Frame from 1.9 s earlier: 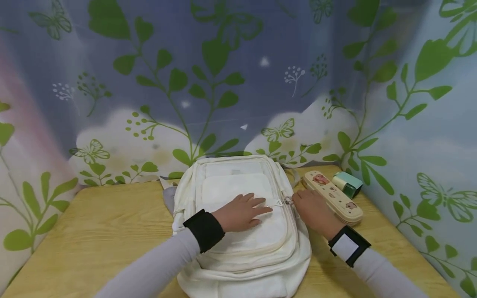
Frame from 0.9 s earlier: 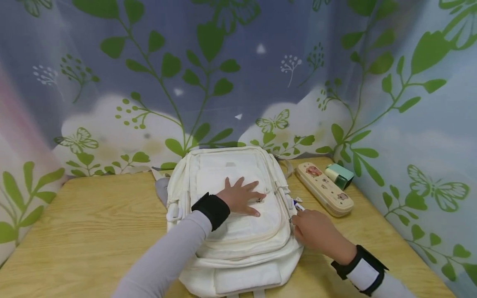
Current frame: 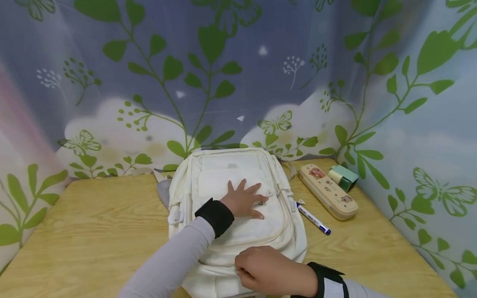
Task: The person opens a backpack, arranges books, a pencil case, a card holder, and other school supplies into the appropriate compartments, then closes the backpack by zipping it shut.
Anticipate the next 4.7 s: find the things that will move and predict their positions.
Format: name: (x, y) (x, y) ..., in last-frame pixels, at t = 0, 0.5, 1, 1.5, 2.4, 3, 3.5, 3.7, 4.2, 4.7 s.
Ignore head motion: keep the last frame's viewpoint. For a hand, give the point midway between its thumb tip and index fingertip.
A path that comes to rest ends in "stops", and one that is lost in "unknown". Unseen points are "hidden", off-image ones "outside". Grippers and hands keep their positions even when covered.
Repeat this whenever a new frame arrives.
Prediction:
left hand: (265, 205) (246, 217) (244, 264) (242, 276) (182, 250) (174, 199) (183, 201) (196, 211) (221, 255) (222, 250)
right hand: (244, 268) (242, 265) (244, 267) (247, 257) (249, 258) (248, 258) (251, 258) (266, 240) (328, 174) unknown

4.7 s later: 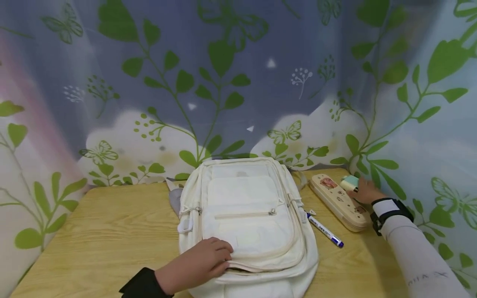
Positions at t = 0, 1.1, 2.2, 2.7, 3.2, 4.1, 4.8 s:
beige cartoon pencil case: (339, 201) (339, 201) (339, 201) (339, 201) (339, 201) (337, 199) (358, 240)
left hand: (231, 259) (229, 225) (226, 188) (229, 194) (228, 195) (229, 201) (225, 189)

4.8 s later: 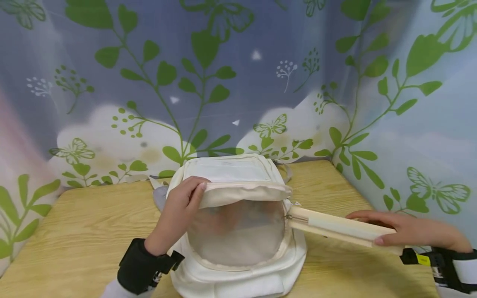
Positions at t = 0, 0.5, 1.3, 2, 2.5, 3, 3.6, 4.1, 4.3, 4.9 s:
beige cartoon pencil case: (343, 229) (273, 223) (254, 224) hidden hidden hidden hidden hidden hidden hidden
left hand: (212, 186) (214, 190) (217, 200) (219, 252) (194, 215) (184, 200) (179, 216) (181, 246) (190, 257) (231, 268)
right hand: (352, 220) (282, 216) (251, 216) (294, 207) (254, 223) (255, 230) stops

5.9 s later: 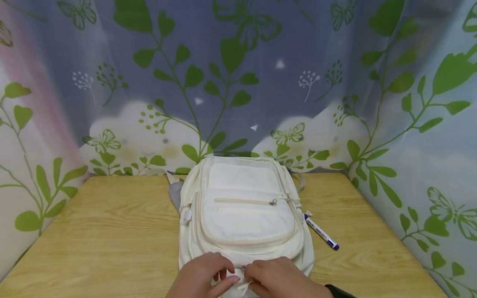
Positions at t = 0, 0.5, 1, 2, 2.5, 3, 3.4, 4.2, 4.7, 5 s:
left hand: (239, 268) (236, 259) (233, 259) (234, 262) (234, 263) (234, 264) (234, 260) (223, 241) stops
right hand: (248, 278) (249, 275) (273, 267) (305, 208) (290, 189) (285, 200) (289, 200) (298, 228) (276, 252) (253, 255)

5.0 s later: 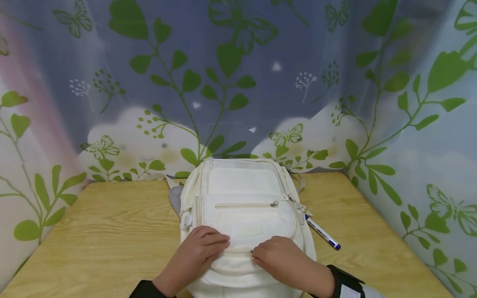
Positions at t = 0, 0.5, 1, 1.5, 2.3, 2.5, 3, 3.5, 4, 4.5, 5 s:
blue and white marker: (323, 232) (323, 232) (323, 232) (323, 232) (323, 232) (323, 232) (323, 232) (323, 232) (320, 226) hidden (263, 221)
left hand: (227, 243) (233, 247) (239, 254) (234, 261) (199, 239) (194, 228) (198, 219) (223, 246) (222, 237) (218, 213) (219, 209)
right hand: (254, 257) (245, 257) (238, 252) (250, 246) (254, 243) (254, 243) (256, 245) (310, 218) (318, 227) (308, 229) (263, 226)

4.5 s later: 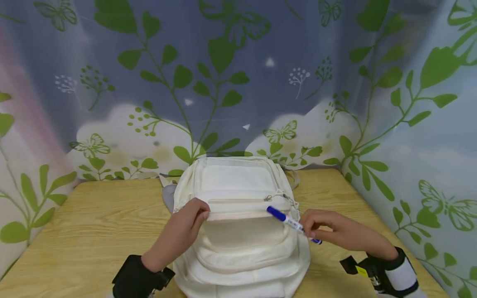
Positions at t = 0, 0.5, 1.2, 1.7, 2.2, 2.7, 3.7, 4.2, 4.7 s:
blue and white marker: (294, 224) (246, 221) hidden hidden hidden hidden hidden hidden hidden
left hand: (211, 212) (212, 207) (214, 235) (194, 205) (197, 209) (196, 222) (235, 257) (229, 262) unknown
right hand: (302, 227) (257, 224) (266, 238) (259, 232) (259, 234) (259, 235) (258, 234) (239, 253) unknown

